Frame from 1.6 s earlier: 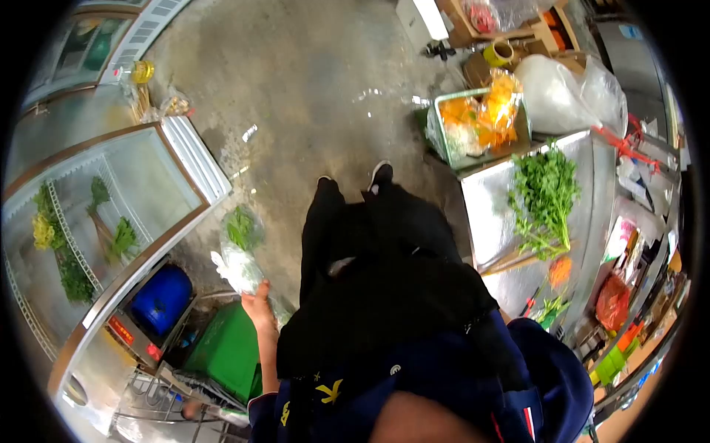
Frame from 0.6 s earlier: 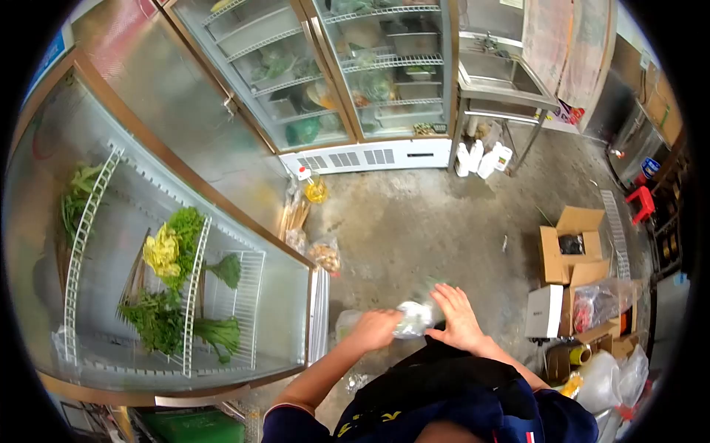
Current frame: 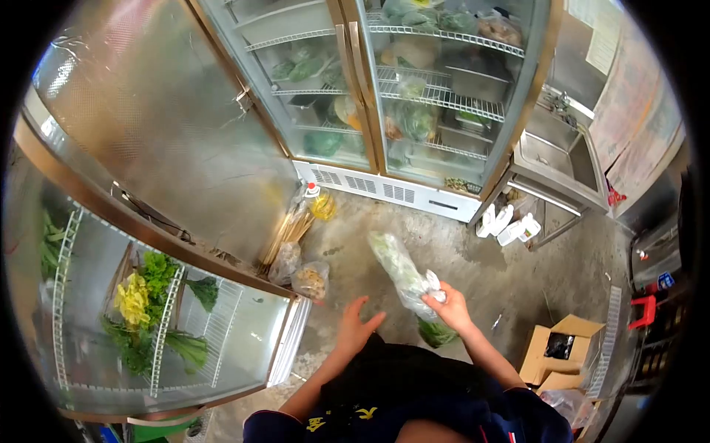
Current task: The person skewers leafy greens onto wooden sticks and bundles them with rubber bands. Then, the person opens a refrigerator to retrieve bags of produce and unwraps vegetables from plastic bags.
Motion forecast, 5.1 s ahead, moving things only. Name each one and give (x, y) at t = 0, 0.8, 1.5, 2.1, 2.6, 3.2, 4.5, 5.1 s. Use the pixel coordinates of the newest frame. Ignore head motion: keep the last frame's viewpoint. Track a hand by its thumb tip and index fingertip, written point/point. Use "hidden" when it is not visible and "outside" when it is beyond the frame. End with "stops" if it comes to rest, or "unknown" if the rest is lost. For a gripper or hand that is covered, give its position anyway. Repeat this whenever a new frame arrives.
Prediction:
long clear bag of green stalks: (413, 286) (252, 190) (253, 209) (295, 208) (289, 142) (287, 119) (339, 72) (347, 79)
glass refrigerator door: (300, 78) (300, 78) (289, 69) (207, 104) (208, 95) stops
left hand: (383, 319)/(367, 295) (258, 204)/(252, 198) (251, 218)/(252, 218) (287, 218)/(285, 217) (291, 152)/(287, 152) (280, 127)/(278, 123) (345, 64)/(342, 54) (351, 66)/(349, 60)
right hand: (422, 300)/(427, 289) (335, 78)/(349, 65) (318, 90)/(323, 86) (279, 140)/(276, 138) (338, 71)/(352, 59) (344, 57)/(356, 52) (355, 120)/(359, 122) (334, 117)/(339, 117)

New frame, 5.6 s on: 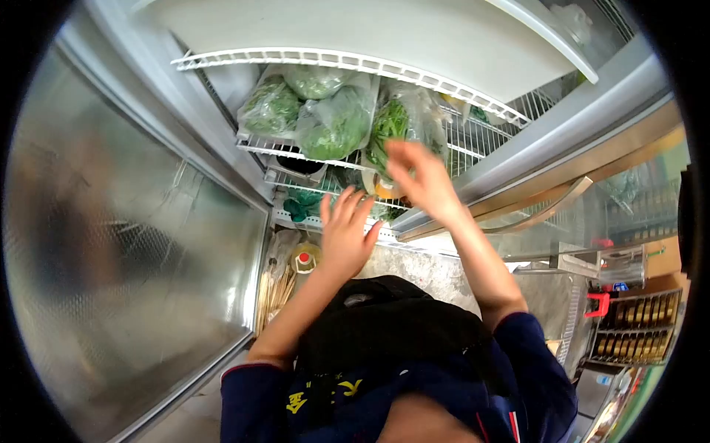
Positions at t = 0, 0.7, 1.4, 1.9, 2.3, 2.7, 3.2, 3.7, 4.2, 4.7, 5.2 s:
large knotted clear bag of lettuce: (316, 80) (338, 69) (302, 203) (291, 221) (274, 228) (255, 261) (261, 258) (267, 254) (272, 250) (269, 256) (271, 258)
long knotted clear bag of greens: (335, 122) (335, 122) (335, 122) (335, 122) (335, 122) (328, 123) (346, 109) (361, 151) (335, 172) (340, 177) (405, 196)
left hand: (379, 222)/(372, 198) (285, 292)/(282, 288) (268, 229)/(276, 204) (287, 252)/(260, 217) (223, 252)/(246, 234) (204, 278)/(226, 255) (211, 273)/(231, 257) unknown
right hand: (393, 164)/(392, 146) (379, 41)/(385, 36) (388, 245)/(383, 214) (340, 239)/(337, 191) (330, 232)/(316, 192) (315, 158)/(337, 103) (347, 115)/(372, 102) (399, 195)/(392, 165) (357, 245)/(360, 207) (349, 194)/(348, 189) (416, 222)/(411, 210)

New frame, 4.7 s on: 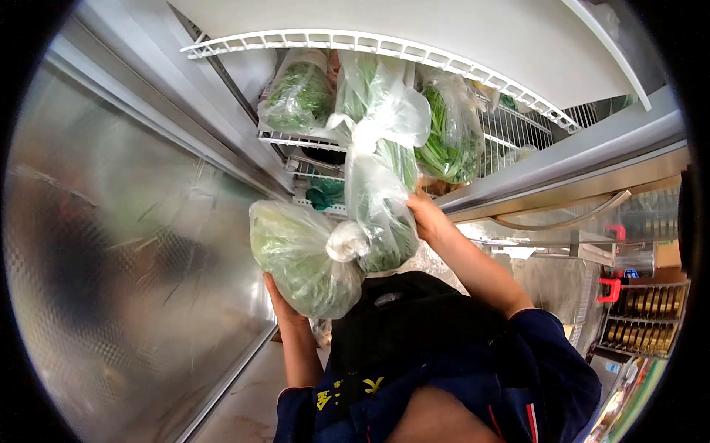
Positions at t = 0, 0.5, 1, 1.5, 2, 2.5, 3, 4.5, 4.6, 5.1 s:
large knotted clear bag of lettuce: (306, 258) (306, 259) (304, 266) (295, 275) (304, 293) (303, 286) (328, 270) (282, 149) (289, 105) (333, 88)
long knotted clear bag of greens: (379, 172) (449, 192) (374, 103) (364, 100) (403, 107) stops
clear bag of dark green herbs: (297, 95) (297, 95) (297, 95) (297, 95) (299, 80) (445, 94) (421, 69) hidden hidden hidden
red plastic bag of green stalks: (336, 61) (336, 61) (336, 61) (336, 61) (336, 61) (336, 61) (336, 61) (456, 207) (491, 235) (503, 252)
left hand: (262, 272)/(280, 254) (262, 276)/(279, 259) (259, 284)/(275, 266) (254, 295)/(267, 275) (264, 317)/(277, 294) (259, 308)/(274, 286) (277, 288)/(295, 266) (226, 129)/(250, 120) (251, 59)/(266, 66) (324, 74)/(309, 63)
right hand: (394, 192)/(389, 184) (465, 222)/(455, 207) (401, 80)/(412, 83) (351, 107)/(357, 97) (263, 120)/(278, 81) (479, 83)/(467, 75) (436, 61)/(436, 59) (534, 273)/(472, 214) (548, 298)/(507, 243) (531, 304)/(510, 264)

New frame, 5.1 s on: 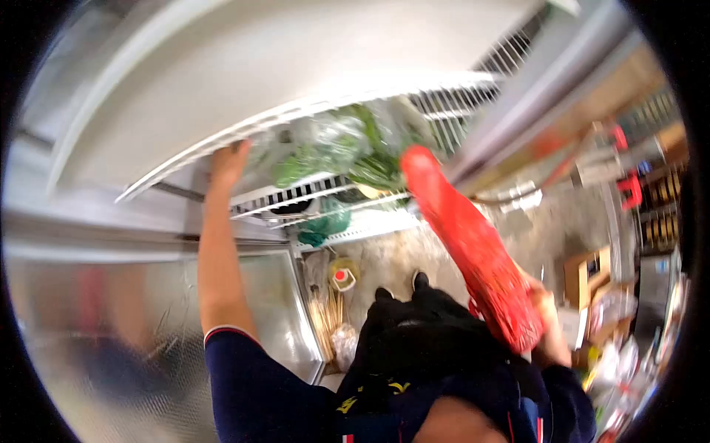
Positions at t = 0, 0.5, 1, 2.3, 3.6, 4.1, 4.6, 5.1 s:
red plastic bag of green stalks: (475, 249) (419, 286) (527, 340) (491, 353) (500, 354) (487, 355) (487, 354) (504, 338)
left hand: (246, 143)/(232, 137) (404, 282)/(425, 258) (545, 363)/(539, 317) (502, 356)/(492, 338) (504, 340)/(501, 338) (493, 337)/(490, 335) (493, 330)/(491, 328) (507, 326)/(505, 321)
right hand: (518, 298)/(490, 256) (481, 317)/(474, 287) (551, 353)/(556, 325) (529, 346)/(522, 343) (520, 350)/(520, 348) (512, 332)/(507, 340) (514, 330)/(508, 333) (521, 325)/(516, 325)

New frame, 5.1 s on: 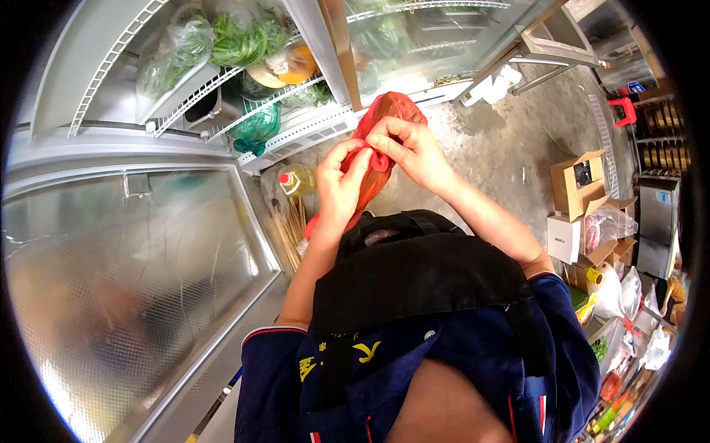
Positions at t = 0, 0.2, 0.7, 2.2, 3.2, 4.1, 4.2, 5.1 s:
red plastic bag of green stalks: (372, 172) (365, 168) (350, 135) (371, 137) (327, 138) (292, 148) (295, 147) (301, 138)
left hand: (365, 151)/(364, 146) (351, 143)/(353, 141) (345, 144)/(348, 141) (267, 138)/(270, 149) (309, 130)/(321, 113) (277, 153)/(278, 128) (288, 152)/(289, 128) (277, 148)/(285, 128)
right hand: (373, 140)/(374, 146) (371, 134)/(371, 141) (369, 139)/(367, 129) (413, 72)/(395, 74) (373, 53)/(349, 61) (339, 103)/(342, 108) (340, 98)/(334, 106) (370, 187)/(362, 175)

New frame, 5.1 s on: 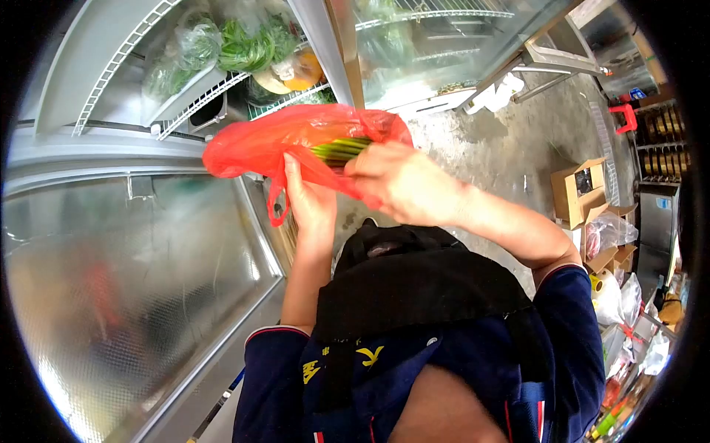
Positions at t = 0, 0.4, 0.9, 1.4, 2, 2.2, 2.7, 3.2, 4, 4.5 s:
red plastic bag of green stalks: (311, 147) (344, 165) (308, 177) (293, 173) (332, 164) (319, 157) (346, 173) (347, 166) (327, 135) (321, 138)
left hand: (286, 156)/(293, 136) (293, 182)/(319, 158) (300, 196)/(289, 168) (288, 196)/(267, 161) (297, 213)/(299, 172) (295, 200)/(298, 168) (304, 168)/(311, 148) (331, 165)/(330, 143) (293, 157)/(293, 133) (278, 166)/(265, 144)
right hand: (378, 197)/(370, 186) (382, 227)/(375, 213) (370, 237)/(376, 211) (370, 151)/(370, 135) (381, 92)/(385, 87) (384, 170)/(381, 144) (335, 113)/(317, 55) (270, 98)/(301, 79) (370, 201)/(363, 191) (414, 113)/(404, 96)

